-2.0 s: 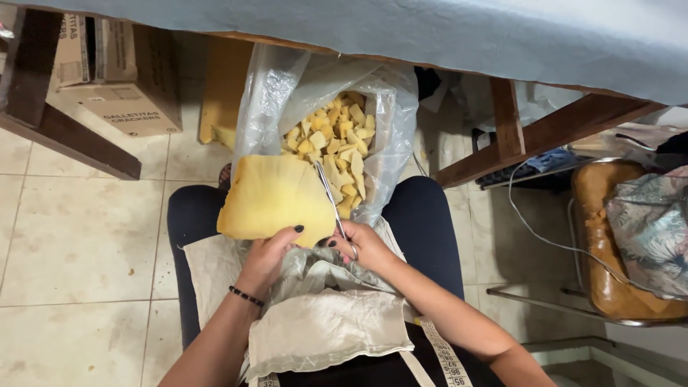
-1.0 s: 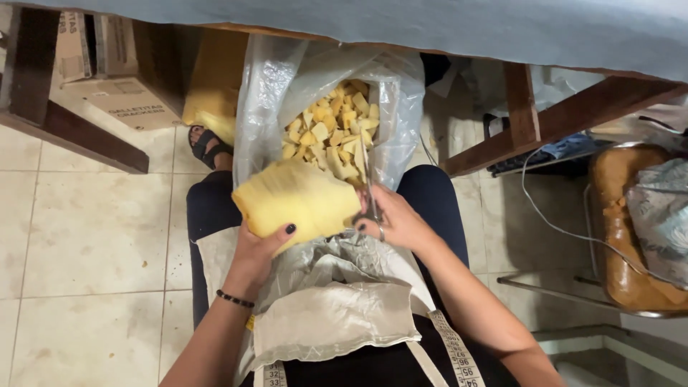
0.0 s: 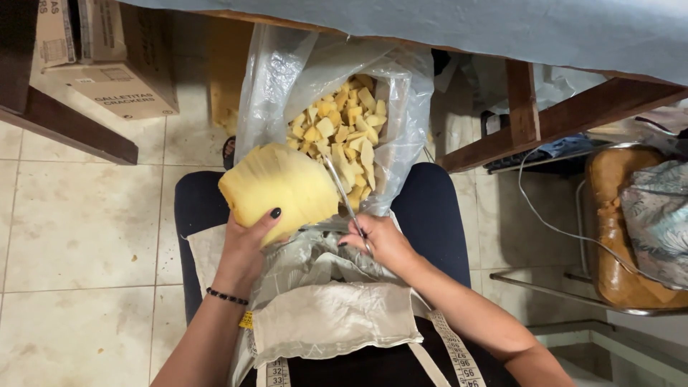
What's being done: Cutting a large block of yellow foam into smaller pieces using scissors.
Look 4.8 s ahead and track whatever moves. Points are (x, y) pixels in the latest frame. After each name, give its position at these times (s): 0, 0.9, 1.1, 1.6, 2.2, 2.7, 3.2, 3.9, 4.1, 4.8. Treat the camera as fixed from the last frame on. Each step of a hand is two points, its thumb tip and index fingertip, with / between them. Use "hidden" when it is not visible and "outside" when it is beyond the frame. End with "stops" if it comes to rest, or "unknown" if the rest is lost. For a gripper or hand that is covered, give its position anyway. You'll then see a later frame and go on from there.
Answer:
metal scissors: (348, 206) (339, 215) (338, 214) (343, 219) (344, 209) (363, 205) (349, 201) (351, 198) (362, 195) (344, 207)
left hand: (282, 206)/(261, 194) (283, 203)/(268, 192) (283, 206)/(268, 193) (287, 210)/(271, 196) (291, 213)/(274, 199) (269, 205)/(257, 192) (297, 221)/(284, 197) (279, 207)/(271, 190) (274, 204)/(268, 187) (281, 210)/(277, 194)
right hand: (340, 243)/(357, 240) (330, 256)/(347, 249) (336, 259)/(348, 248) (336, 259)/(354, 252) (335, 240)/(349, 231) (354, 242)/(361, 227) (340, 246)/(358, 213) (341, 232)/(357, 230) (352, 228)/(353, 224) (333, 242)/(349, 241)

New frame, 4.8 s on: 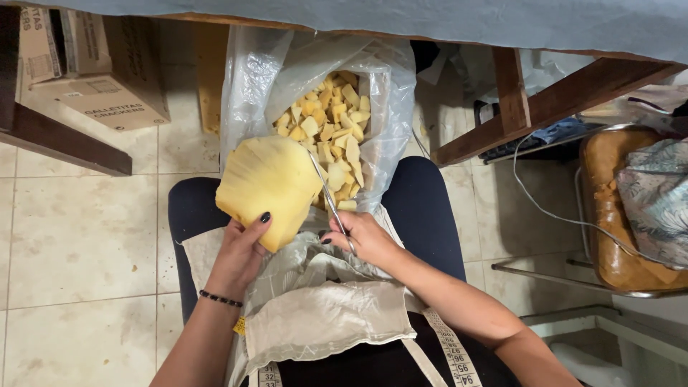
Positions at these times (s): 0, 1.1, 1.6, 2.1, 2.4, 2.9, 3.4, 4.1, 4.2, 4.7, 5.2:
large yellow foam block: (269, 187) (236, 180) (226, 181) (232, 178) (228, 179) (212, 183) (272, 191) (282, 202) stops
metal scissors: (332, 204) (364, 177) (340, 96) (351, 189) (322, 189) (312, 143) (371, 196) (339, 205) (338, 204) (357, 203) (338, 213)
left hand: (268, 210)/(264, 195) (231, 210)/(235, 188) (221, 209)/(225, 184) (227, 210)/(232, 187) (223, 213)/(228, 189) (220, 220)/(221, 189) (269, 221)/(258, 193) (273, 224)/(262, 195) (271, 224)/(259, 194) (269, 225)/(257, 193) (271, 223)/(263, 196)
right hand: (323, 240)/(339, 238) (369, 207)/(375, 184) (345, 140)/(354, 124) (349, 233)/(366, 207) (324, 214)/(334, 185) (324, 150)/(331, 130) (355, 236)/(365, 211) (334, 242)/(354, 232) (332, 242)/(352, 233) (344, 237)/(358, 226) (335, 258)/(351, 234)

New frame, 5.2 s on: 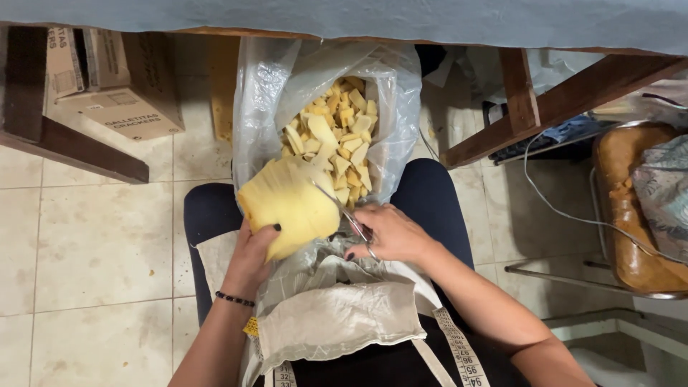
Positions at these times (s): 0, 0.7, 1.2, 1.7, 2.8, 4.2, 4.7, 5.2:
large yellow foam block: (288, 204) (293, 205) (296, 208) (294, 207) (303, 216) (328, 200) (296, 215) (297, 215)
metal scissors: (347, 214) (356, 206) (345, 199) (362, 189) (372, 194) (394, 168) (364, 200) (354, 202)
left hand: (282, 224)/(274, 198) (284, 224)/(270, 194) (286, 226)/(273, 196) (281, 226)/(267, 194) (286, 234)/(280, 200) (280, 217)/(263, 179) (292, 226)/(275, 203) (286, 226)/(271, 201)
right hand: (345, 258)/(360, 234) (358, 253)/(370, 221) (347, 236)/(366, 218) (361, 226)/(377, 218) (369, 230)/(381, 221) (366, 198)/(372, 190) (361, 247)/(375, 210) (354, 238)/(373, 220)

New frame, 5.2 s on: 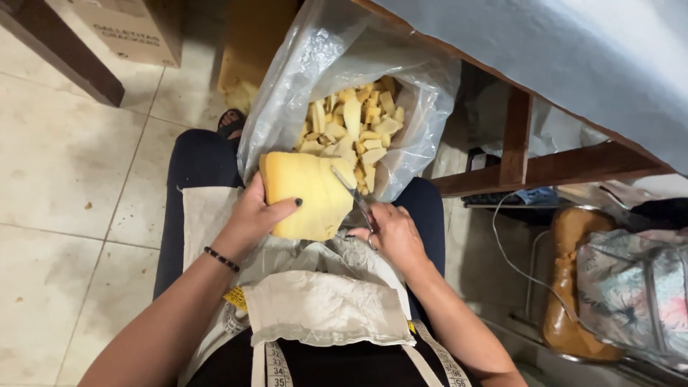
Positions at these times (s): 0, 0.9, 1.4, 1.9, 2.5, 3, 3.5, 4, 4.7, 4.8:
metal scissors: (358, 199) (356, 187) (358, 210) (351, 210) (350, 205) (378, 217) (346, 196) (365, 191) (352, 217) (351, 217)
left hand: (297, 201)/(283, 172) (288, 194)/(275, 167) (285, 200)/(272, 164) (286, 200)/(269, 163) (288, 199)/(273, 164) (295, 203)/(275, 164) stops
right hand: (348, 234)/(370, 222) (348, 221)/(366, 221) (352, 254)/(357, 229) (343, 248)/(360, 243) (342, 236)/(359, 232) (361, 244)/(374, 224) (344, 234)/(365, 216) (358, 227)/(374, 223) (344, 253)/(361, 243) (342, 251)/(359, 243)

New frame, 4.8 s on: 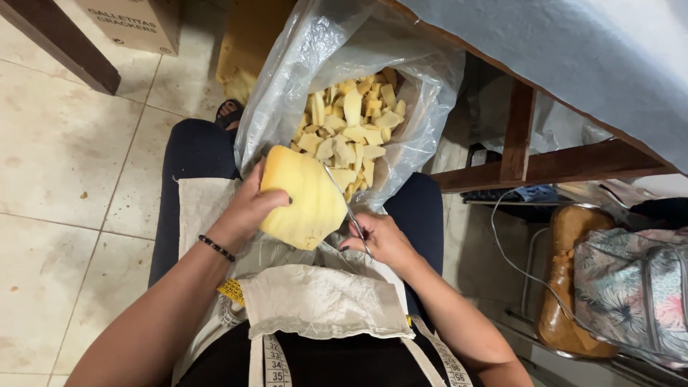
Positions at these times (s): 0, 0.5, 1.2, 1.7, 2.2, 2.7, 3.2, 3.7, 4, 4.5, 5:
large yellow foam block: (302, 198) (304, 197) (279, 175) (276, 175) (277, 177) (276, 176) (277, 176) (326, 198) (438, 204) (425, 199) (424, 191)
metal scissors: (349, 212) (362, 188) (369, 183) (389, 123) (379, 206) (390, 144) (393, 129) (386, 179) (486, 205) (469, 214) (466, 214)
left hand: (292, 200)/(278, 158) (292, 202)/(280, 158) (270, 178)/(269, 154) (266, 178)/(267, 151) (267, 180)/(268, 150) (265, 180)/(266, 151) (266, 178)/(266, 150) (310, 209)/(308, 172) (320, 215)/(326, 211) (315, 251)/(308, 254) (310, 233)/(301, 242)
right hand: (340, 246)/(358, 239) (348, 224)/(358, 228) (362, 208)/(374, 196) (369, 151)/(389, 162) (376, 242)/(384, 233) (403, 158)/(399, 155) (407, 153)/(410, 153) (365, 224)/(373, 200) (449, 224)/(451, 214) (443, 227)/(444, 212) (442, 225)/(442, 212)

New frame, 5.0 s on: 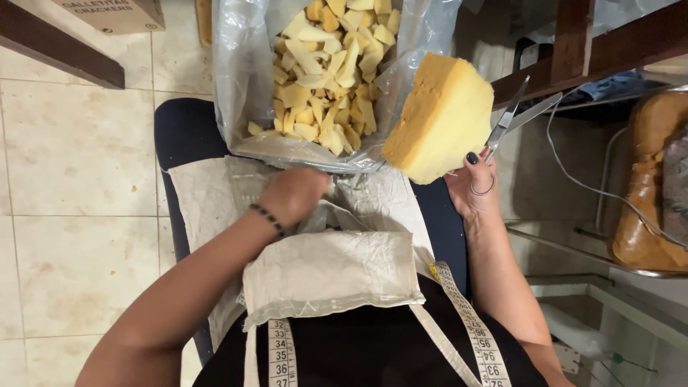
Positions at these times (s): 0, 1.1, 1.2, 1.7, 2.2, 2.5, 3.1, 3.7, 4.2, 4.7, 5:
large yellow foam block: (440, 118) (430, 120) (432, 118) (431, 116) (431, 117) (426, 117) (390, 98) (380, 107) (369, 115) (337, 147) (305, 134)
metal scissors: (496, 137) (498, 131) (499, 131) (497, 131) (497, 131) (495, 129) (452, 115) (446, 115) (442, 114) (418, 126) (397, 144)
left hand: (320, 191)/(315, 201) (335, 117)/(330, 110) (333, 116)/(333, 103) (337, 139)/(336, 136) (322, 136)/(330, 121) (331, 162)/(335, 141) (292, 148)/(302, 134) (304, 157)/(298, 123) (295, 151)/(299, 123) (310, 175)/(310, 133) (294, 154)/(283, 120)
right hand: (465, 155)/(466, 140) (459, 152)/(463, 153) (461, 151)/(464, 152) (461, 150)/(465, 152) (461, 148)/(464, 152) (458, 148)/(462, 151) (426, 128)/(426, 129) (417, 133)/(418, 137) (411, 139)/(414, 139) (383, 161)/(388, 139) (378, 181)/(370, 159)

